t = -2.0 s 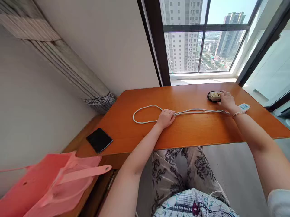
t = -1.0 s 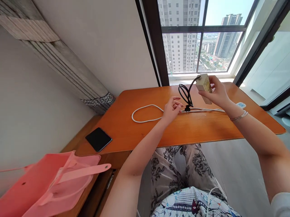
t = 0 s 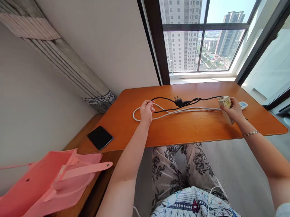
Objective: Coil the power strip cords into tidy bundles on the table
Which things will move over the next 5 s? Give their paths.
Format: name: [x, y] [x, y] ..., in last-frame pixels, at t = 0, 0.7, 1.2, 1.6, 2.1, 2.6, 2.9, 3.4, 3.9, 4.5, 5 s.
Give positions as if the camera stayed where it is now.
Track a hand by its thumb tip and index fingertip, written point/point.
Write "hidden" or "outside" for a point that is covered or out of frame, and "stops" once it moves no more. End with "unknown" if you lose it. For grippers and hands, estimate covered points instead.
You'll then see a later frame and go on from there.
yellow power strip with black cord: [226, 107] [222, 114] [221, 113] [220, 109] [220, 111] [215, 116] [217, 117] [255, 107] [244, 107] [253, 108] [249, 108]
left hand: [152, 101]/[151, 103] [175, 121]/[178, 116] [181, 119]/[182, 113] [183, 128]/[186, 118] [178, 114]/[177, 116] [190, 123]/[188, 114] [192, 115]/[191, 117] [117, 94]/[117, 94] [126, 103]/[128, 105] [149, 107]/[150, 99] [172, 119]/[171, 115]
right hand: [218, 106]/[224, 100] [214, 112]/[217, 106] [215, 116]/[217, 109] [216, 114]/[217, 105] [216, 115]/[216, 105] [213, 120]/[212, 110] [215, 121]/[214, 110] [247, 108]/[254, 101] [238, 111]/[239, 103] [230, 112]/[232, 100] [200, 113]/[198, 105]

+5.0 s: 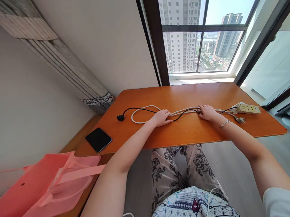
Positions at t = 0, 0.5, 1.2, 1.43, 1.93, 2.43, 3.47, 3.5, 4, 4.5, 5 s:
yellow power strip with black cord: [249, 108] [250, 110] [246, 111] [244, 112] [212, 119] [213, 118] [223, 115] [223, 116] [222, 115] [219, 116] [220, 116]
white power strip with white cord: [236, 108] [238, 107] [223, 115] [217, 113] [203, 114] [204, 113] [207, 111] [207, 111] [207, 110] [211, 108] [213, 108]
left hand: [172, 120]/[171, 116] [169, 110]/[168, 113] [160, 60]/[166, 76] [152, 63]/[166, 72] [152, 59]/[166, 57] unknown
right hand: [200, 113]/[198, 105] [198, 114]/[198, 111] [182, 89]/[188, 86] [179, 69]/[185, 76] [161, 81]/[166, 73] [164, 78]/[171, 76] [201, 50]/[206, 58] [201, 51]/[207, 59] [219, 52]/[225, 54] [228, 51]/[223, 66] [227, 51]/[228, 59]

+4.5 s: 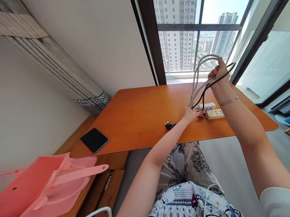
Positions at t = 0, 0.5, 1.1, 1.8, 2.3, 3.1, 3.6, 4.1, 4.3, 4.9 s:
yellow power strip with black cord: [216, 114] [216, 114] [171, 141] [183, 128] [197, 122] [220, 142] [179, 145] [186, 142] [186, 145] [189, 137]
white power strip with white cord: [208, 107] [210, 106] [193, 125] [187, 104] [210, 99] [209, 159] [200, 152] [198, 141] [197, 141] [200, 126]
left hand: [206, 112]/[196, 103] [201, 107]/[201, 109] [187, 103]/[181, 110] [171, 91]/[168, 98] [186, 83]/[182, 95] [186, 121]/[176, 123] [192, 119]/[184, 123] [187, 107]/[179, 109] [186, 108]/[181, 111] [179, 100]/[180, 94]
right hand: [222, 51]/[218, 65] [221, 51]/[222, 58] [225, 85]/[224, 91] [205, 99]/[213, 103] [181, 128]/[178, 131] [188, 113]/[186, 110] [188, 109]/[184, 104] [187, 102]/[187, 100] [187, 99]/[189, 103] [178, 115]/[180, 95]

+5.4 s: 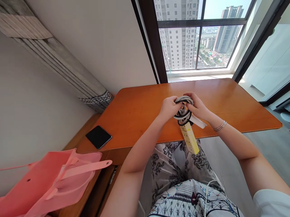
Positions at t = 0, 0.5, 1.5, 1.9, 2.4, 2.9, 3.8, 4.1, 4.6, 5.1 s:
yellow power strip with black cord: [189, 138] [191, 139] [186, 136] [184, 136] [182, 141] stops
white power strip with white cord: [198, 122] [198, 122] [193, 120] [192, 121] [191, 121] [192, 117] [194, 111] [194, 110] [192, 110] [193, 111]
left hand: [180, 104]/[181, 105] [183, 107]/[180, 98] [174, 101]/[183, 110] [177, 101]/[181, 106] [179, 102]/[183, 108] [182, 112]/[181, 108] [178, 111]/[176, 109] [181, 110]/[178, 108] stops
right hand: [186, 105]/[183, 97] [184, 103]/[185, 100] [187, 103]/[190, 99] [187, 104]/[189, 101] [185, 112]/[184, 107] [184, 116]/[181, 115] [184, 118]/[180, 118] [184, 118]/[180, 118] [185, 121]/[181, 119] [184, 121]/[179, 120]

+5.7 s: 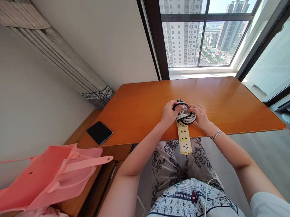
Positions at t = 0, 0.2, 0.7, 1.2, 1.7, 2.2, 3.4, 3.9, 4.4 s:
yellow power strip with black cord: [184, 138] [183, 142] [183, 142] [182, 137] [181, 137] [181, 136] [182, 119] [169, 131] [169, 128]
white power strip with white cord: [196, 114] [196, 116] [197, 120] [196, 121] [195, 121] [193, 122] [189, 114] [182, 121] [181, 121]
left hand: [184, 106]/[179, 107] [189, 117]/[182, 104] [186, 103]/[181, 100] [192, 111]/[184, 98] [188, 103]/[184, 97] [185, 102]/[184, 99] [187, 113]/[176, 100] [188, 101]/[188, 104] [187, 102]/[187, 105]
right hand: [188, 115]/[186, 113] [191, 113]/[188, 109] [184, 106]/[187, 101] [187, 100]/[190, 100] [189, 101]/[188, 101] [190, 98]/[186, 101] unknown

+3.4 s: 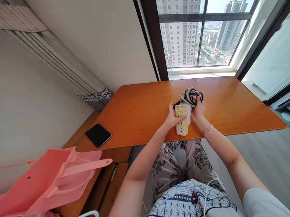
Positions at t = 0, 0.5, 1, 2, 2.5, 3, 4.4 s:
yellow power strip with black cord: [182, 120] [169, 133] [169, 130] [173, 124] [172, 127] [172, 128] [190, 120]
white power strip with white cord: [188, 115] [182, 122] [181, 122] [191, 119] [192, 121] [193, 122] [197, 119]
left hand: [186, 114]/[175, 101] [188, 102]/[188, 105] [187, 103]/[187, 105] [185, 104]/[180, 96] [182, 107]/[185, 106] [181, 116]/[185, 109] [193, 118]/[189, 108]

